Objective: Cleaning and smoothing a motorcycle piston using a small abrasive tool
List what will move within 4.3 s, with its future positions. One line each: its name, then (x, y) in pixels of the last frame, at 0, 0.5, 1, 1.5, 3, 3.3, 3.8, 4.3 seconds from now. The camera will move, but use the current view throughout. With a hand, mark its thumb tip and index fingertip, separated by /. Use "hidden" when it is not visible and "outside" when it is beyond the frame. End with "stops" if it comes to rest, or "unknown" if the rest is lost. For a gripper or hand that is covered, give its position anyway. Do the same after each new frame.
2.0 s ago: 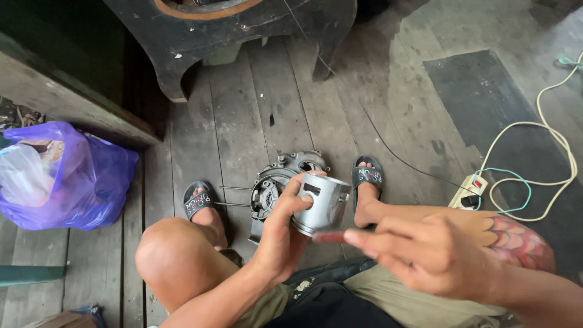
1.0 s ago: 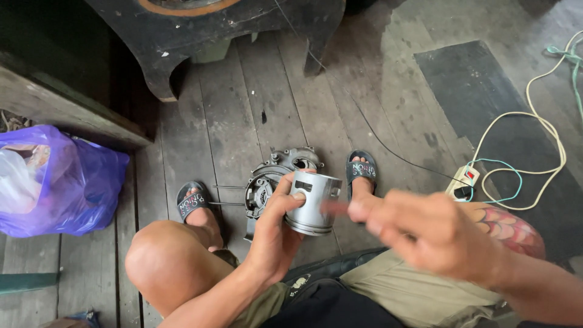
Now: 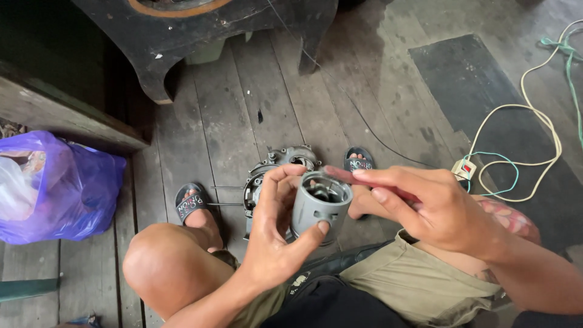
silver metal piston: (320, 208) (310, 206) (307, 205) (310, 214) (299, 205) (312, 208) stops
small red-handled wire brush: (372, 182) (378, 189) (365, 201) (367, 208) (366, 199) (349, 233) (350, 239) (354, 225)
left hand: (323, 223)/(305, 174) (295, 199)/(304, 174) (291, 196)/(306, 172) (294, 205)/(314, 184) (283, 198)/(306, 178) (299, 202)/(317, 185) (299, 206)/(316, 183) (299, 210)/(317, 184)
right hand: (379, 193)/(356, 173) (390, 194)/(368, 177) (378, 209)/(361, 200) (370, 215)/(353, 203) (374, 203)/(358, 190) (356, 240)/(338, 227) (360, 246)/(338, 235) (360, 231)/(340, 223)

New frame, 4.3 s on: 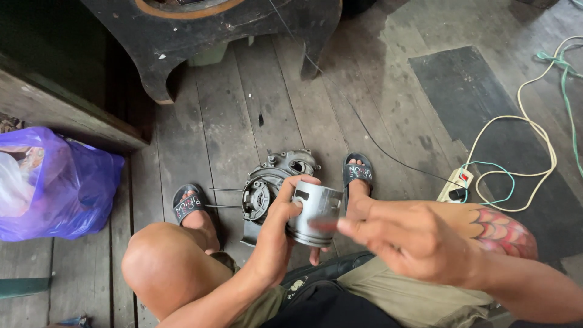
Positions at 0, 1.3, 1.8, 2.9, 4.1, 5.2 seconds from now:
silver metal piston: (314, 214) (312, 217) (304, 207) (271, 153) (257, 145) (281, 151)
small red-handled wire brush: (357, 228) (366, 209) (353, 205) (337, 132) (329, 135) (313, 150)
left hand: (301, 211)/(319, 187) (300, 217)/(313, 187) (287, 205)/(313, 170) (284, 173)/(248, 123) (272, 163)/(228, 127) (271, 158)/(286, 137)
right hand: (362, 234)/(343, 225) (376, 215)/(356, 202) (364, 211)/(343, 199) (341, 136)/(328, 118) (333, 141)/(325, 131) (315, 146)/(319, 154)

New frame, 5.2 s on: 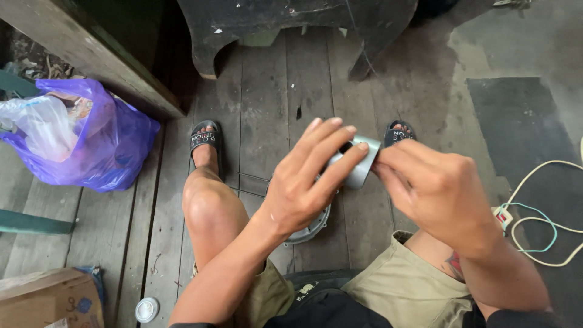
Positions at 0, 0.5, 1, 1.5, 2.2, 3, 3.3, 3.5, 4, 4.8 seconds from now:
silver metal piston: (353, 161) (343, 150) (334, 138) (348, 148) (317, 133) (309, 134) (297, 131) (308, 136) stops
small red-handled wire brush: (378, 164) (370, 153) (379, 166) (372, 172) (395, 136) (371, 138) (373, 128) (353, 144) (359, 139) (351, 143)
left hand: (341, 167)/(361, 147) (336, 152)/(351, 136) (329, 142)/(338, 119) (336, 150)/(358, 135) (339, 154)/(311, 104) (323, 140)/(318, 118) (297, 122)/(311, 124) (297, 120)/(318, 132) (298, 115)/(318, 130) (296, 117)/(316, 127)
right hand: (381, 160)/(384, 170) (384, 171)/(374, 156) (385, 175)/(373, 161) (371, 181)/(373, 180) (400, 143)/(390, 127) (370, 147)/(361, 134) (373, 134)/(366, 121) (355, 149)/(346, 139) (364, 144)/(354, 139) (353, 144)/(343, 142)

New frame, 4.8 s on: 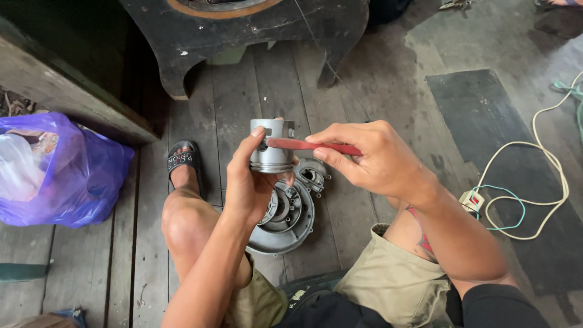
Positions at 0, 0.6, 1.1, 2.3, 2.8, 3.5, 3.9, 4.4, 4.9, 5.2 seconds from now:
small red-handled wire brush: (314, 146) (313, 148) (310, 142) (311, 137) (315, 128) (316, 125) (313, 128) (309, 138) (318, 130) (315, 139)
left hand: (261, 127)/(283, 136) (258, 130)/(283, 130) (248, 129)/(277, 133) (255, 128)/(284, 138) (258, 129)/(282, 131) (259, 131)/(282, 135) (261, 130)/(283, 135) (262, 130)/(286, 135) (257, 129)/(284, 134) (257, 129)/(279, 134)
right hand: (316, 147)/(307, 146) (314, 148)/(300, 146) (313, 146)/(300, 138) (318, 140)/(299, 131) (321, 138)/(307, 122) (323, 135)/(309, 118) (318, 140)/(304, 122) (316, 148)/(300, 130) (324, 139)/(308, 122) (321, 151)/(303, 133)

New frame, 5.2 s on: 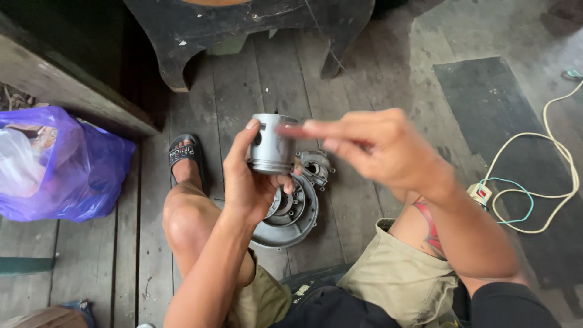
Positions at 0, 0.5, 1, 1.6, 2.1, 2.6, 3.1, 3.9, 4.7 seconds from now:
silver metal piston: (272, 144) (277, 144) (278, 144) (285, 142) (288, 145) (277, 144) (279, 146) (282, 155) (280, 137)
small red-handled wire brush: (321, 134) (317, 147) (315, 153) (327, 123) (315, 125) (317, 135) (316, 134) (315, 149) (323, 136)
left hand: (259, 124)/(282, 128) (262, 123)/(287, 132) (263, 123)/(291, 138) (270, 123)/(299, 126) (308, 146)/(302, 131) (299, 156)/(259, 105) (302, 160)/(258, 110) (295, 175)/(270, 131) (280, 145)/(264, 122)
right hand: (326, 146)/(307, 128) (323, 161)/(301, 142) (324, 164)/(301, 148) (332, 130)/(312, 115) (321, 135)/(304, 116) (322, 141)/(301, 123) (321, 142)/(303, 125) (325, 154)/(302, 142) (334, 144)/(316, 126)

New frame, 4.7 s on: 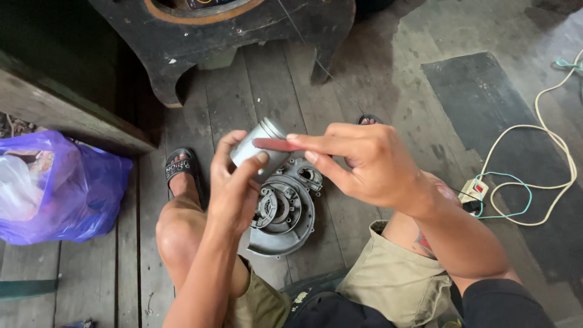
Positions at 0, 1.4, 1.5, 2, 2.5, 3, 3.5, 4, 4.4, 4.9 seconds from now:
silver metal piston: (262, 149) (260, 148) (263, 149) (276, 151) (261, 150) (265, 151) (260, 150) (260, 151) (265, 151) (272, 152)
small red-handled wire brush: (299, 146) (294, 153) (303, 131) (300, 141) (308, 136) (306, 138) (292, 172) (303, 141) (315, 129) (308, 145)
left hand: (262, 156)/(246, 135) (247, 151)/(265, 146) (248, 151)/(271, 141) (279, 163)/(260, 139) (248, 154)/(264, 142) (249, 157)/(269, 143) (246, 156)/(264, 149) (246, 156)/(260, 148) (250, 155)/(266, 146) (260, 157)/(277, 150)
right hand: (310, 153)/(291, 137) (304, 157)/(284, 147) (311, 136)/(295, 125) (307, 147)/(292, 135) (317, 144)/(301, 131) (312, 150)/(298, 132) (302, 178)/(282, 164) (311, 152)/(294, 134) (321, 138)/(301, 125) (314, 156)/(294, 138)

